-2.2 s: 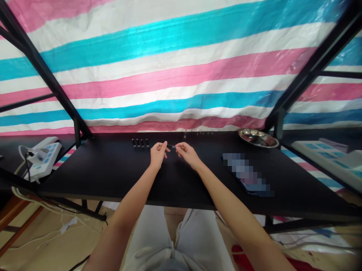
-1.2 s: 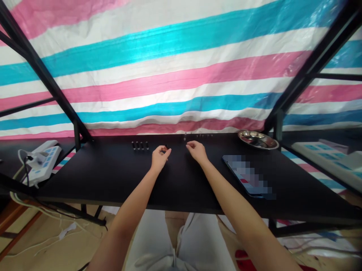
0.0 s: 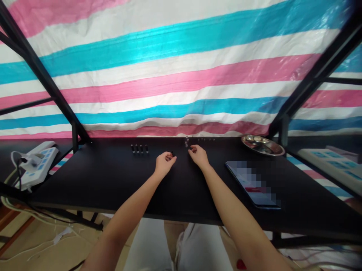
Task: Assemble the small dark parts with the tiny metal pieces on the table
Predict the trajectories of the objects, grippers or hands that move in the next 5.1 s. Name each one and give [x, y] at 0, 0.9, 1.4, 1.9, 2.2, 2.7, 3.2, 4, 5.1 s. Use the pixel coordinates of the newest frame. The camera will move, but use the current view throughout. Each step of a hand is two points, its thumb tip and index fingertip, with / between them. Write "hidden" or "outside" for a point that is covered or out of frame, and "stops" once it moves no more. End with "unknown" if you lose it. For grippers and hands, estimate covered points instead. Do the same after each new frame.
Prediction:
small dark nut: [171, 155] [180, 144] [181, 143] [181, 143] [181, 144] [182, 144] hidden hidden hidden
small metal bolt: [147, 151] [147, 151] [147, 151] [147, 151] [147, 151] [147, 151] [147, 151] [146, 149] [172, 154]
small dark nut: [147, 148] [147, 148] [147, 148] [147, 148] [147, 148] [147, 148] [147, 148] [146, 147] [169, 154]
left hand: [176, 157]/[174, 157] [182, 146]/[181, 145] [183, 145]/[181, 144] [183, 145]/[181, 144] [184, 145]/[181, 145] [175, 152]/[176, 149] [150, 151]/[148, 146] [146, 150]/[142, 142] [169, 154]/[167, 153]
right hand: [189, 150]/[189, 147] [191, 150]/[188, 149] [190, 149]/[187, 148] [190, 149]/[187, 150] [190, 150]/[187, 150] [190, 150]/[187, 150] [185, 149]/[181, 149] [179, 156]/[176, 155] [176, 152]/[173, 153]

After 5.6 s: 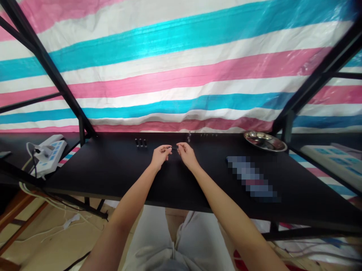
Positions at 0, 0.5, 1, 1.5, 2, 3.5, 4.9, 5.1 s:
small metal bolt: [175, 148] [174, 148] [173, 149] [172, 150] [182, 149] [190, 143] stops
small dark nut: [171, 148] [171, 148] [167, 148] [167, 149] [160, 148] [181, 142] [184, 143] hidden
left hand: [173, 148]/[172, 147] [170, 145]/[169, 148] [165, 142]/[163, 149] [170, 145]/[168, 147] [166, 144]/[163, 146] [185, 143]/[184, 142] [156, 148]/[152, 138] [149, 147]/[143, 138]
right hand: [178, 145]/[176, 146] [178, 146]/[176, 145] [177, 147]/[175, 146] [171, 153]/[170, 153] [183, 150]/[181, 148] [189, 144]/[192, 142] [189, 149]/[191, 146] [186, 151]/[188, 148]

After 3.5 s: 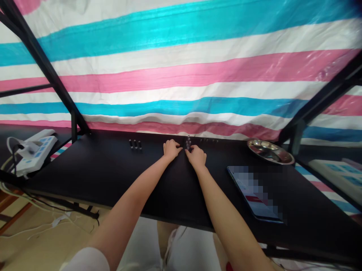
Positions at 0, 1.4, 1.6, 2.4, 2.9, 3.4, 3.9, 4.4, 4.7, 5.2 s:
small metal bolt: [140, 147] [140, 147] [139, 146] [154, 148] [168, 157] [170, 155] [190, 151] stops
small dark nut: [140, 145] [140, 145] [138, 144] [151, 148] [165, 156] [158, 153] [157, 155] [158, 156] [168, 154] [179, 148]
left hand: [182, 147]/[181, 147] [149, 152]/[146, 141] [142, 151]/[136, 140] [148, 149]/[149, 147] [165, 156]/[163, 154] [163, 153]/[160, 154] [163, 155]/[159, 153] [164, 156]/[161, 154] [172, 156]/[171, 154] [182, 149]/[180, 148]
right hand: [187, 150]/[190, 147] [186, 155]/[189, 152] [183, 157]/[185, 154] [177, 155]/[177, 152] [170, 159]/[167, 157] [174, 157]/[172, 156] [190, 153]/[189, 153] [187, 151]/[188, 152] [187, 151]/[188, 151] [187, 157]/[190, 159]

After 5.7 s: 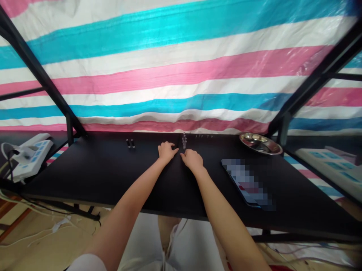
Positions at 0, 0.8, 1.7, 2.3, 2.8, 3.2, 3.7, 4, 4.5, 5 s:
small metal bolt: [133, 145] hidden [159, 149] [167, 151] [167, 152] [165, 153] [183, 153] [183, 151] stops
small dark nut: [132, 142] hidden [155, 148] [165, 150] [161, 150] [159, 149] [154, 149] [158, 150] [169, 151] [175, 150]
left hand: [178, 149]/[174, 146] [136, 145]/[134, 138] [153, 147]/[153, 145] [164, 152]/[164, 148] [160, 147]/[159, 151] [162, 149]/[160, 149] [158, 146]/[155, 147] [162, 149]/[159, 148] [172, 152]/[171, 150] [178, 151]/[177, 151]
right hand: [182, 154]/[184, 156] [177, 153]/[179, 157] [171, 152]/[170, 152] [171, 149]/[168, 147] [171, 149]/[168, 148] [166, 156]/[165, 154] [183, 153]/[182, 152] [183, 150]/[184, 151] [183, 153]/[186, 152] [181, 157]/[185, 158]

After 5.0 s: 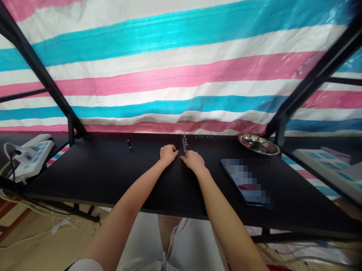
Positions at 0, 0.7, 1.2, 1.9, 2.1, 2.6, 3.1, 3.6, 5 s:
small metal bolt: [130, 145] [130, 145] [130, 145] [139, 145] [150, 149] [166, 151] [168, 150] [166, 154] [186, 155]
small dark nut: [129, 143] [129, 143] [129, 143] [138, 144] [147, 147] [164, 150] [165, 149] [164, 150] [175, 153]
left hand: [178, 151]/[177, 151] [167, 152]/[166, 148] [138, 143]/[121, 141] [144, 143]/[135, 141] [148, 143]/[147, 143] [163, 148]/[163, 146] [165, 148]/[165, 147] [166, 152]/[166, 149] [179, 156]/[176, 154]
right hand: [181, 157]/[185, 158] [179, 157]/[183, 159] [177, 158]/[180, 161] [175, 156]/[178, 160] [171, 154]/[173, 158] [168, 150]/[166, 150] [169, 149]/[169, 149] [167, 159]/[166, 160] [182, 157]/[186, 154]

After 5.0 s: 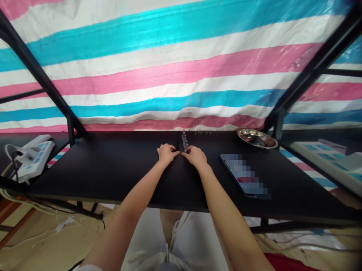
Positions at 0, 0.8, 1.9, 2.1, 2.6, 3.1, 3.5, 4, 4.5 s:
small metal bolt: [186, 151] [186, 151] [180, 149] [179, 150] [179, 148] [176, 147] [170, 144] [132, 143] [130, 144]
small dark nut: [175, 150] [178, 151] [174, 146] [174, 146] [176, 145] [173, 146] [169, 144] [132, 142] [130, 142]
left hand: [179, 152]/[176, 150] [176, 153]/[179, 143] [172, 145]/[174, 143] [172, 145]/[173, 143] [175, 147]/[178, 141] [175, 147]/[175, 147] [174, 147]/[172, 149] [134, 146]/[133, 146] [133, 148]/[128, 147]
right hand: [182, 153]/[186, 151] [183, 154]/[186, 151] [179, 152]/[179, 151] [178, 152]/[177, 151] [177, 150]/[177, 151] [176, 149]/[174, 147] [175, 152]/[172, 145] [175, 150]/[173, 145] [189, 147]/[189, 144]

